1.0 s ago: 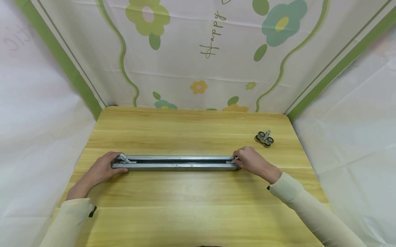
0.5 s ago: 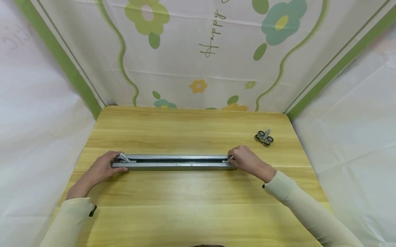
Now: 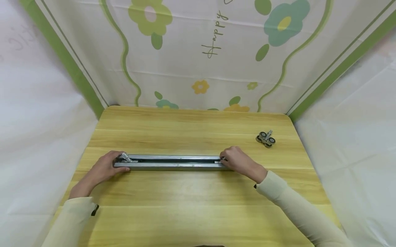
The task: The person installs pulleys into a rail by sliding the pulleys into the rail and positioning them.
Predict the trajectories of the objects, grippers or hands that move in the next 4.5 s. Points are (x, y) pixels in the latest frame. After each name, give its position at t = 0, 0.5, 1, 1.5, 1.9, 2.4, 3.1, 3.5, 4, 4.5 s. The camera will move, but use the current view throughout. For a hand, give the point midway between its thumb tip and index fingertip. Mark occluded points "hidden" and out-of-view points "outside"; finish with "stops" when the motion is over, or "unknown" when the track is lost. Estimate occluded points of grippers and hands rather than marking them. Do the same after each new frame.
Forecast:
metal four-wheel pulley with bolt: (222, 161) (212, 161) (205, 161) (196, 161) (190, 161) (181, 161) (175, 161) stops
right hand: (220, 162) (211, 162) (205, 162) (197, 162) (191, 161) (183, 161) (175, 161) (174, 163) (211, 144) (261, 126)

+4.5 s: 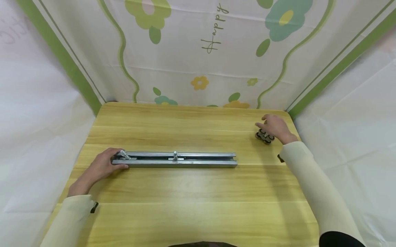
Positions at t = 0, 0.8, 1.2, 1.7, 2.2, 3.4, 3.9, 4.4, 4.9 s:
metal four-wheel pulley with bolt: (265, 136) (265, 136) (266, 137) (265, 139) (261, 142) (260, 144) (257, 147) (254, 155) (248, 160)
right hand: (261, 123) (271, 132) (273, 131) (273, 131) (266, 136) (263, 140) (260, 145) (257, 152) (251, 158)

